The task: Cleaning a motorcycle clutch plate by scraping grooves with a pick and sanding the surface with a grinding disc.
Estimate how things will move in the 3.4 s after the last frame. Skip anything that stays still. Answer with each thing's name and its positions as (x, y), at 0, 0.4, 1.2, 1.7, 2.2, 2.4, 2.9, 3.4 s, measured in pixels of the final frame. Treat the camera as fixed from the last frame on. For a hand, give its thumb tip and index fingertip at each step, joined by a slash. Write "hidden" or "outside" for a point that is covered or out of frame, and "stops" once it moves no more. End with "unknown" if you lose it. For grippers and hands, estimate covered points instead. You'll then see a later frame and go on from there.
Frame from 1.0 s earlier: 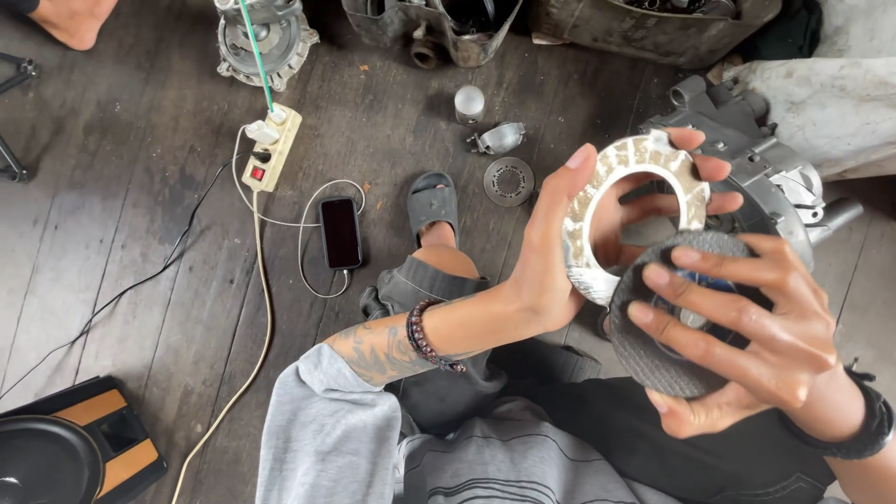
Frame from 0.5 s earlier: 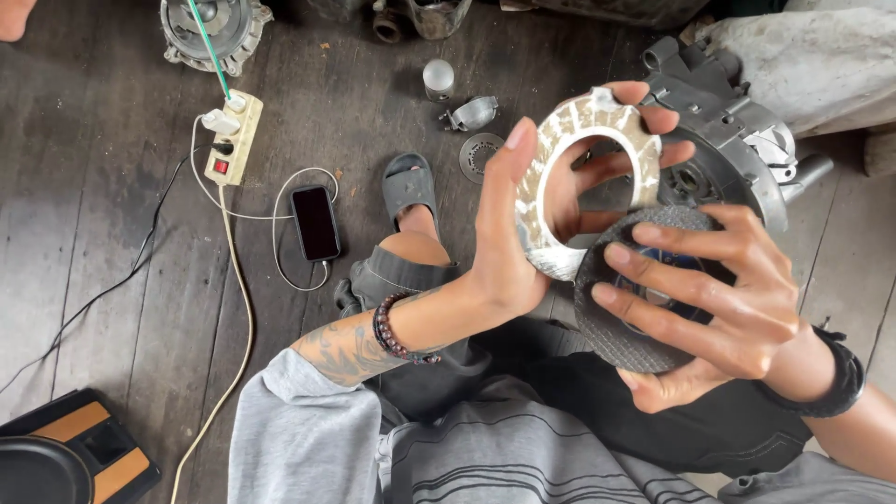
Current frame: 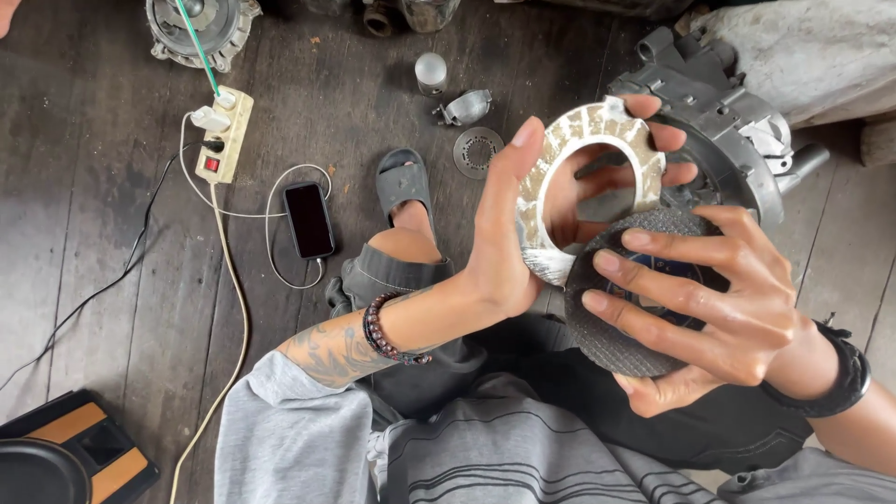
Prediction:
ring-shaped clutch friction plate: (589, 190) (572, 172) (489, 158) (512, 171) (501, 218) (499, 223) (496, 225) (516, 210)
black grinding disc with blue label: (647, 293) (657, 301) (719, 170) (596, 174) (543, 233) (548, 238) (557, 241) hidden
left hand: (525, 125)/(647, 104) (487, 140)/(617, 84) (518, 72)/(601, 60) (501, 138)/(531, 149) (484, 208)/(494, 215) (487, 214)/(491, 217) (481, 218)/(470, 213) (548, 154)/(578, 153)
right hand: (618, 376)/(596, 304) (625, 385)/(607, 312) (669, 231)/(682, 147) (577, 189)/(589, 162) (526, 239)/(549, 216) (528, 243)/(553, 220) (537, 244)/(562, 222) (554, 170)/(547, 129)

